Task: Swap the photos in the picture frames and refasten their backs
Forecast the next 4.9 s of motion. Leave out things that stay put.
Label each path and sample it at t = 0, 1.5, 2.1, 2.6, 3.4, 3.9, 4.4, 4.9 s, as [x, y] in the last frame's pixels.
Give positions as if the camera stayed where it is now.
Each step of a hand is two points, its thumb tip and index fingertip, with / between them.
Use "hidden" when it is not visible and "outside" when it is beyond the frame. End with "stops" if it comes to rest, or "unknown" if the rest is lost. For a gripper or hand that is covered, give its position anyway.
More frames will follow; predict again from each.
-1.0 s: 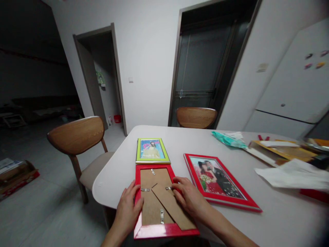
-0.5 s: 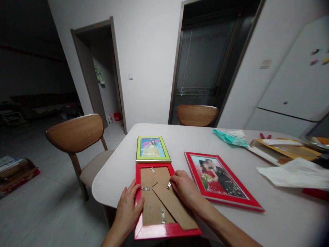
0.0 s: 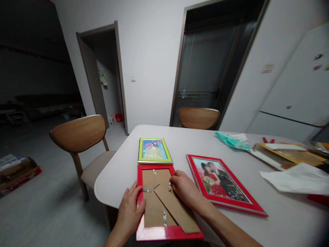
red picture frame: [162, 200] [161, 199] [170, 206] [170, 206] [173, 204] [179, 209] [176, 203] [173, 203]
brown backing board with stand: [162, 199] [162, 199] [164, 200] [168, 195] [125, 196] [119, 195] stops
purple family photo with beige backing paper: hidden hidden hidden hidden [171, 199] [171, 192] [144, 193] [146, 196]
left hand: [142, 197]/[144, 188] [142, 198]/[143, 185] [147, 200]/[147, 187] [152, 192]/[148, 180] [115, 189]/[112, 178] [189, 228]/[188, 195] [127, 206]/[124, 190] [126, 212]/[126, 198]
right hand: [175, 184]/[171, 187] [164, 209]/[156, 205] [168, 208]/[163, 194] [172, 196]/[164, 181] [188, 189]/[184, 173] [187, 179]/[188, 164] [193, 185]/[191, 173] [189, 189]/[186, 182]

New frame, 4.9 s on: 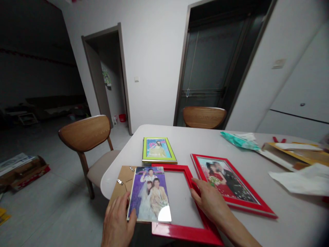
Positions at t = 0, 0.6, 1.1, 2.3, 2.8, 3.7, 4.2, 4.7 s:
red picture frame: [178, 199] [183, 207] stops
brown backing board with stand: [124, 187] [124, 187] [124, 187] [124, 187] [124, 187] [130, 192] [136, 189] [178, 197]
purple family photo with beige backing paper: [150, 194] [150, 193] [151, 193] [173, 182] [179, 194] [176, 195] [177, 193] hidden
left hand: [132, 208]/[131, 195] [142, 219]/[146, 200] [144, 222]/[151, 201] [156, 191]/[156, 181] [166, 221]/[164, 199] [129, 223]/[134, 194] [127, 205]/[135, 193] [179, 229]/[188, 216]
right hand: [193, 188]/[191, 181] [195, 189]/[191, 184] [195, 189]/[191, 185] [194, 180]/[185, 175] [189, 181]/[179, 174] [180, 186]/[178, 180] [147, 203]/[144, 183] [204, 220]/[193, 197]

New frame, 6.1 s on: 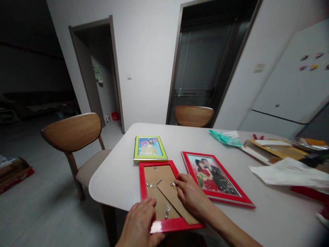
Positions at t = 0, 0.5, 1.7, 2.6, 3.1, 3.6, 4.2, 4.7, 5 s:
red picture frame: [164, 193] [163, 193] [164, 195] [163, 194] [166, 196] [170, 176] [216, 174] stops
purple family photo with beige backing paper: hidden hidden hidden hidden hidden [173, 177] [216, 172] stops
left hand: [157, 237]/[158, 212] [156, 238]/[157, 221] [155, 237]/[156, 225] [155, 243]/[158, 218] [169, 227]/[172, 214] [173, 196]/[157, 176] [208, 191]/[203, 177] [148, 164]/[144, 152] [145, 171]/[146, 160]
right hand: [179, 186]/[174, 186] [156, 186]/[153, 189] [176, 234]/[162, 223] [158, 167]/[159, 168] [186, 166]/[181, 165] [185, 182]/[176, 169] [230, 168]/[223, 163] [177, 161]/[175, 154] [166, 156]/[165, 152]

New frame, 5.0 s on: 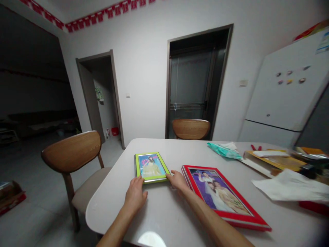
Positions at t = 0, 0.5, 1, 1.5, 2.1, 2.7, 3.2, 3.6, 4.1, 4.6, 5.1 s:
lime green picture frame: [152, 167] [170, 189] [161, 222] [158, 221] [158, 220] [159, 220] [160, 222] [159, 221] [160, 221] [160, 220] [162, 231]
tan backing board with stand: hidden hidden [160, 218] [159, 219] [159, 219] [159, 219] [159, 219] [159, 219] [159, 219] [159, 218] [149, 209]
blue photo of a girl with white backing paper: [151, 166] [167, 190] hidden hidden hidden hidden hidden hidden hidden hidden hidden
left hand: [145, 193]/[145, 180] [166, 211]/[157, 185] [141, 227]/[134, 203] [141, 227]/[135, 203] [140, 228]/[137, 204] [140, 227]/[137, 205] [140, 227]/[137, 206] [140, 227]/[137, 205] [140, 225]/[137, 206] [141, 226]/[138, 205] [139, 206]/[138, 196]
right hand: [165, 174]/[165, 170] [183, 199]/[183, 182] outside [174, 209]/[168, 201] [172, 203]/[168, 203] [154, 192]/[153, 194] [154, 194]/[152, 193] [153, 194]/[149, 190] outside/[160, 241] [166, 234]/[159, 216] [159, 218]/[153, 206]

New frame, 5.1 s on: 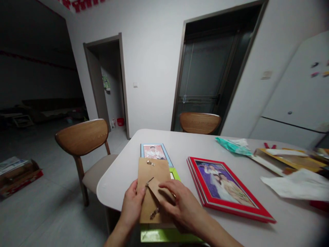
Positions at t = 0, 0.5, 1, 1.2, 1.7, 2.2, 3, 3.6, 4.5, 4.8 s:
lime green picture frame: [168, 209] [165, 202] [170, 203] [168, 202] [169, 202] [170, 196] [171, 204] stops
tan backing board with stand: [156, 190] [121, 193] [116, 192] stops
blue photo of a girl with white backing paper: hidden [160, 198] [162, 198] [166, 200] [168, 201] [166, 191] [146, 199] [148, 198] [177, 196] [174, 198]
left hand: [146, 186]/[145, 179] [113, 187]/[113, 185] [141, 204]/[139, 186] [153, 212]/[152, 197] [157, 217]/[158, 200] [183, 225]/[182, 191] [128, 211]/[127, 195] [134, 225]/[147, 204] [150, 201]/[144, 187] [160, 227]/[160, 201]
right hand: [165, 198]/[160, 188] [182, 194]/[179, 182] [178, 193]/[177, 181] [183, 194]/[181, 182] [184, 193]/[182, 178] [181, 182]/[183, 165] [186, 193]/[182, 182] [181, 196]/[177, 187] [187, 184]/[179, 176] [183, 185]/[174, 178]

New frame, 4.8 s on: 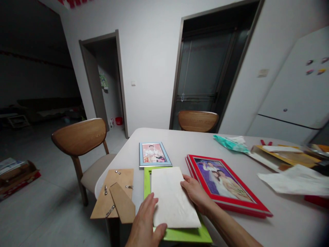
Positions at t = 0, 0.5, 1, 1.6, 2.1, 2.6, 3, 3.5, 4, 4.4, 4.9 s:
lime green picture frame: [170, 204] [170, 204] [168, 198] [170, 197] [170, 197] [170, 197] [165, 196] [162, 194] stops
tan backing board with stand: [115, 193] [115, 193] [115, 193] [117, 193] [127, 188] [168, 196] [164, 195] [161, 193] stops
left hand: [159, 225]/[159, 200] [165, 243]/[166, 208] [168, 244]/[167, 209] [108, 216]/[110, 195] [122, 205]/[121, 192] [168, 223]/[169, 211] [164, 244]/[161, 214] [161, 239]/[159, 223] [156, 235]/[157, 218] [154, 234]/[154, 219] [156, 235]/[155, 222]
right hand: [182, 183]/[173, 177] [178, 181]/[173, 173] [178, 185]/[175, 178] [141, 200]/[139, 191] [142, 205]/[135, 192] [190, 217]/[182, 204] [188, 219]/[179, 205] [173, 211]/[166, 210] [173, 224]/[162, 216] [173, 227]/[162, 220] [153, 192]/[152, 196]

